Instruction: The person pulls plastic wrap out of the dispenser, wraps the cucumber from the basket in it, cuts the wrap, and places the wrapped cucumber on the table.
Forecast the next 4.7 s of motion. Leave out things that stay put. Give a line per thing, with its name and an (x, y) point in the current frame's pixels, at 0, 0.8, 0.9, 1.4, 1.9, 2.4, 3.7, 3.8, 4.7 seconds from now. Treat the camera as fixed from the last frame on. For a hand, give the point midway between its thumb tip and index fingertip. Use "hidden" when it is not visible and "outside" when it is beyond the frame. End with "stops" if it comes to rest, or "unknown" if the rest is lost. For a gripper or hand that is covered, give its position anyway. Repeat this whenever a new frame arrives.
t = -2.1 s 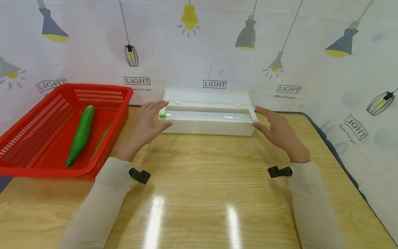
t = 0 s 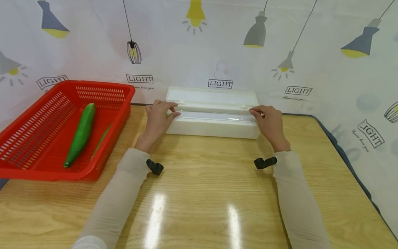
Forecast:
clear plastic wrap sheet: (213, 116) (213, 114) (213, 114) (214, 111) (214, 109) (215, 106) (220, 98) (220, 98) (223, 89)
left hand: (182, 111) (180, 107) (180, 106) (179, 100) (178, 96) (177, 91) (175, 77) (175, 74) (173, 59)
right hand: (249, 111) (249, 108) (249, 107) (253, 103) (257, 99) (261, 95) (274, 78) (276, 77) (286, 61)

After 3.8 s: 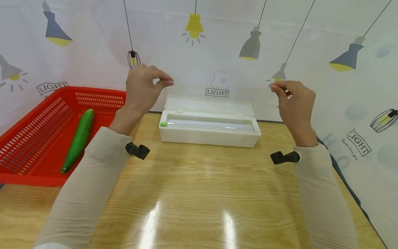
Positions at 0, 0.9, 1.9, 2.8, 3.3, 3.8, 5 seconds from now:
clear plastic wrap sheet: (217, 105) (220, 97) (221, 101) (219, 145) (215, 158) (211, 162) (210, 164)
left hand: (174, 82) (173, 68) (168, 78) (166, 167) (169, 191) (167, 197) (169, 202)
right hand: (269, 86) (278, 72) (290, 78) (286, 161) (272, 187) (259, 198) (253, 207)

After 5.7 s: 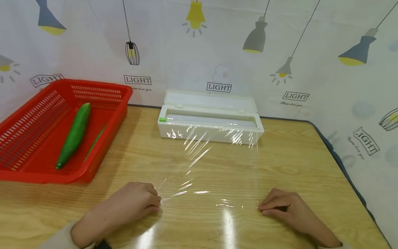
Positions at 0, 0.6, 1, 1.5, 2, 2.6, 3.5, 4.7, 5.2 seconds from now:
left hand: (158, 207) (162, 206) (160, 206) (160, 209) (151, 181) (117, 120) (75, 74) (81, 98) unknown
right hand: (260, 206) (254, 199) stops

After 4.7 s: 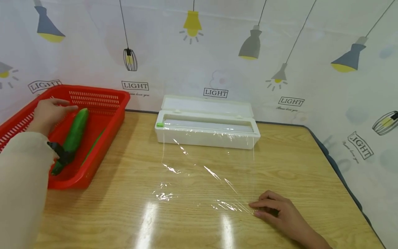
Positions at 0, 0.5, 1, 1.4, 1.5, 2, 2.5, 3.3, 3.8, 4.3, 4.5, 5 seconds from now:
green cucumber: (74, 138) (74, 138) (74, 137) (74, 136) (75, 136) (74, 133) (76, 119) (89, 100) (104, 98) (126, 101) (139, 104) (167, 121)

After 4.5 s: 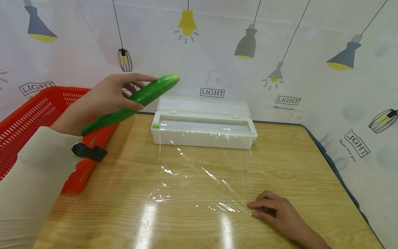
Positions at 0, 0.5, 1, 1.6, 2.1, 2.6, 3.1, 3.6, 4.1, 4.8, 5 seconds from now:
green cucumber: (132, 106) (161, 122) (183, 139) (199, 163) (207, 173) (209, 180) (208, 184) (208, 185) stops
clear plastic wrap sheet: (204, 169) (204, 170) (203, 170) (205, 176) (219, 162) (207, 156) (206, 159) (206, 160) (213, 159) (204, 169) (204, 169)
left hand: (153, 96) (179, 116) (196, 137) (213, 164) (222, 174) (223, 181) (223, 184) (224, 187) (216, 178) (162, 200) (163, 197)

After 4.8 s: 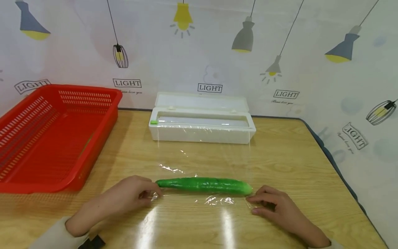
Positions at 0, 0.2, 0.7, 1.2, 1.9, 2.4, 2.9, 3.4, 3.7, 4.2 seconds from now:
clear plastic wrap sheet: (203, 165) (203, 165) (203, 165) (203, 165) (203, 161) (204, 157) stops
left hand: (161, 196) (162, 193) (163, 194) (163, 193) (165, 183) (164, 177) (166, 170) (169, 170) stops
right hand: (249, 202) (248, 201) (250, 203) (250, 203) (252, 194) (251, 184) (250, 176) (249, 170) (248, 170) (246, 169)

